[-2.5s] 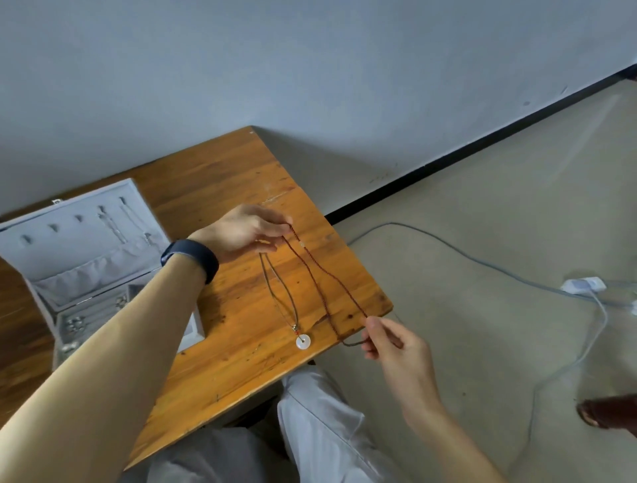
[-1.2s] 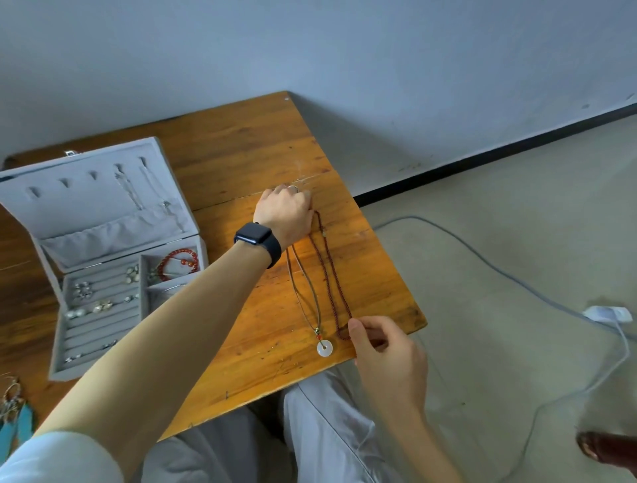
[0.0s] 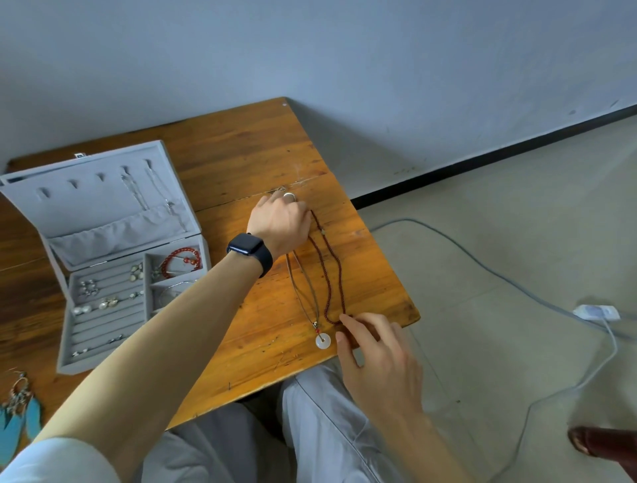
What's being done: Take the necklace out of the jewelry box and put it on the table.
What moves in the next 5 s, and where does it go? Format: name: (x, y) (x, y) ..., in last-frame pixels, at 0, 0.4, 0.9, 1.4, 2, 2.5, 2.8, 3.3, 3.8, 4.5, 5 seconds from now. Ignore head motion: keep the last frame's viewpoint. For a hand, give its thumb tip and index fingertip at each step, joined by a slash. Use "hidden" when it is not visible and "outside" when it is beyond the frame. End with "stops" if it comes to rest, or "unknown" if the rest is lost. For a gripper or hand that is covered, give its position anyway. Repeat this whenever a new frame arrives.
reddish-brown cord necklace: (329, 271) (324, 284) (325, 277) (327, 277) (304, 250) stops
silver chain with round pendant: (160, 188) (160, 188) (160, 188) (160, 188) (160, 188) (160, 188) (160, 188) (154, 186) (136, 186) (82, 134) (78, 191)
left hand: (305, 208)/(300, 211) (306, 227)/(302, 215) (308, 226)/(307, 211) (307, 232)/(303, 223) (184, 308)/(177, 278) (111, 341)/(96, 308) (112, 342)/(94, 308) (117, 340)/(99, 312) (118, 340)/(100, 312) (113, 343)/(99, 311) (118, 334)/(106, 317)
right hand: (341, 335)/(343, 320) (343, 353)/(345, 345) (340, 336)/(341, 330) (345, 343)/(343, 336) (250, 320)/(244, 296) (198, 296)/(193, 277) (189, 262)/(190, 244) (156, 207)/(169, 202) (134, 143)/(126, 143) (29, 49)/(19, 44) outside

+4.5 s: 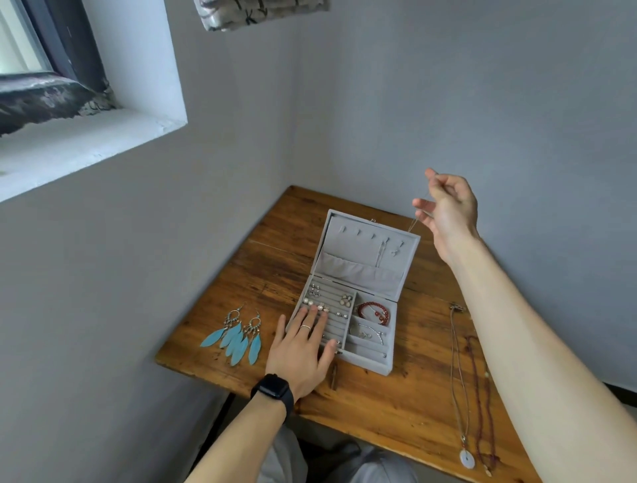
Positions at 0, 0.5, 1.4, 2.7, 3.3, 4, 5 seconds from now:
silver chain with round pendant: (413, 223) (426, 261) (466, 351) (493, 425) (538, 427) (505, 411) (503, 420)
left hand: (331, 338)/(322, 309) (335, 334)/(323, 316) (467, 309)/(469, 319) (486, 342)/(489, 345) (541, 355)/(537, 352) (502, 341)/(509, 348) (504, 364)/(498, 351)
right hand: (430, 183)/(434, 182) (437, 181)/(436, 183) (442, 403)/(433, 408) outside outside (522, 482)/(528, 479) (522, 482)/(527, 482)

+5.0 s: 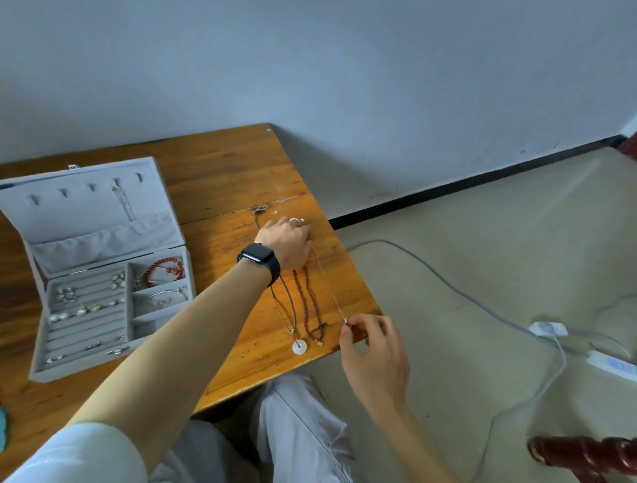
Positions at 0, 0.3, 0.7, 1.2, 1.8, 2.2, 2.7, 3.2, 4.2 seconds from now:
silver chain with round pendant: (328, 285) (243, 393) stops
thin silver necklace with curved charm: (123, 200) (123, 200) (123, 200) (123, 200) (125, 199) (119, 194) (118, 187) (117, 182) (129, 189)
left hand: (310, 238)/(306, 229) (290, 237)/(292, 217) (156, 302)/(136, 268) (78, 341)/(61, 308) (84, 338)/(58, 313) (88, 340)/(60, 316) stops
right hand: (345, 330)/(348, 327) (351, 329)/(354, 320) (244, 293)/(241, 276) (141, 250)/(144, 233) (123, 199)/(138, 199) (119, 208)/(130, 204) (115, 196)/(130, 192) (120, 163)/(124, 168) (120, 188)/(132, 187)

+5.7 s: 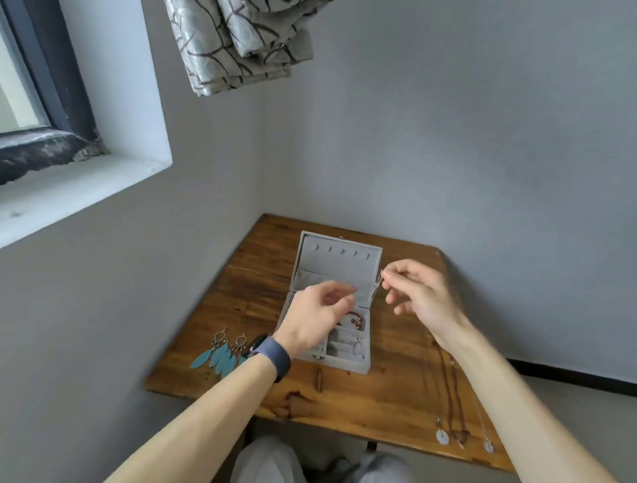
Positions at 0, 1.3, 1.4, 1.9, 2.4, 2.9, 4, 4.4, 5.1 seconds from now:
thin silver necklace with curved charm: (376, 286) (373, 390) (372, 389) (375, 403) (380, 387) (357, 392) (388, 378) (387, 380) (416, 380)
left hand: (353, 297)/(355, 289) (365, 321)/(370, 318) (365, 328)/(373, 322) (390, 362)/(406, 360) (378, 343)/(400, 345) (346, 328)/(358, 322) (387, 339)/(407, 335) (392, 332)/(411, 327) (431, 343)/(437, 335)
right hand: (385, 272)/(382, 278) (383, 429)/(369, 413) (384, 436)/(379, 398) (376, 442)/(373, 407) (377, 399)/(363, 403) (391, 434)/(367, 418) (391, 410)/(362, 400) (398, 415)/(360, 410) (421, 438)/(406, 428)

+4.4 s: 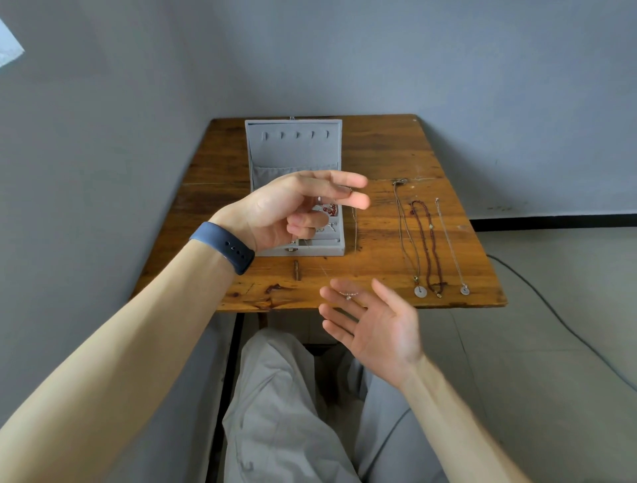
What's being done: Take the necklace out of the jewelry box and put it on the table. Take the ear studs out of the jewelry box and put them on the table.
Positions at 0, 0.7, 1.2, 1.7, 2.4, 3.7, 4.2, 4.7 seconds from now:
thin silver necklace with curved charm: (353, 251) (380, 249) (454, 273) (455, 275) (455, 272) (478, 256) stops
left hand: (343, 197)/(364, 188) (393, 203)/(400, 193) (459, 207)/(465, 212) (473, 221)/(478, 224) (464, 210)/(470, 214) (294, 247)/(285, 222) (252, 216)/(254, 197) (247, 201)/(252, 201)
right hand: (366, 279)/(331, 284) (393, 295)/(380, 290) (482, 297)/(486, 299) (488, 291)/(497, 290) (490, 288)/(495, 288) (361, 251)/(355, 233) (290, 218)/(286, 207) (262, 197)/(262, 198)

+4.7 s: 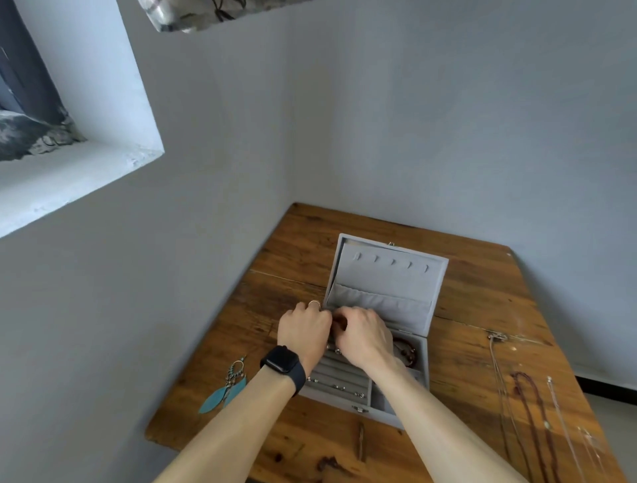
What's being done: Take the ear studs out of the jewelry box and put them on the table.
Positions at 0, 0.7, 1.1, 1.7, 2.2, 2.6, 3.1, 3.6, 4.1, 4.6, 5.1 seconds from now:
silver drop ear stud: hidden (332, 327) (307, 432) (311, 424) (314, 419) (313, 419) (313, 419) (313, 419) (313, 419) hidden hidden
silver drop ear stud: hidden (348, 326) (329, 436) (320, 428) (322, 423) (323, 423) (323, 423) (323, 423) (323, 423) hidden hidden
pearl ear stud: (364, 338) (364, 338) (364, 338) (364, 338) (364, 338) (364, 338) (364, 338) (358, 369) (350, 406) (341, 453) (341, 448)
pearl ear stud: (370, 340) (370, 340) (370, 340) (370, 340) (370, 340) (370, 340) (370, 340) (370, 373) (370, 415) (369, 469) (356, 459)
left hand: (317, 320)/(322, 319) (331, 319)/(330, 318) (306, 420)/(306, 418) (311, 408)/(308, 404) (313, 402)/(314, 396) (312, 391)/(313, 383) (356, 334)/(359, 318) (363, 324)/(367, 320) (360, 329)/(362, 328) (343, 439)/(346, 434) (346, 425)/(346, 421)
right hand: (335, 321)/(333, 318) (352, 325)/(347, 322) (332, 427)/(329, 419) (322, 412)/(326, 404) (329, 416)/(332, 403) (353, 433)/(352, 408) (381, 349)/(379, 336) (371, 333)/(367, 330) (380, 337)/(375, 335) (373, 460)/(370, 460) (358, 440)/(354, 435)

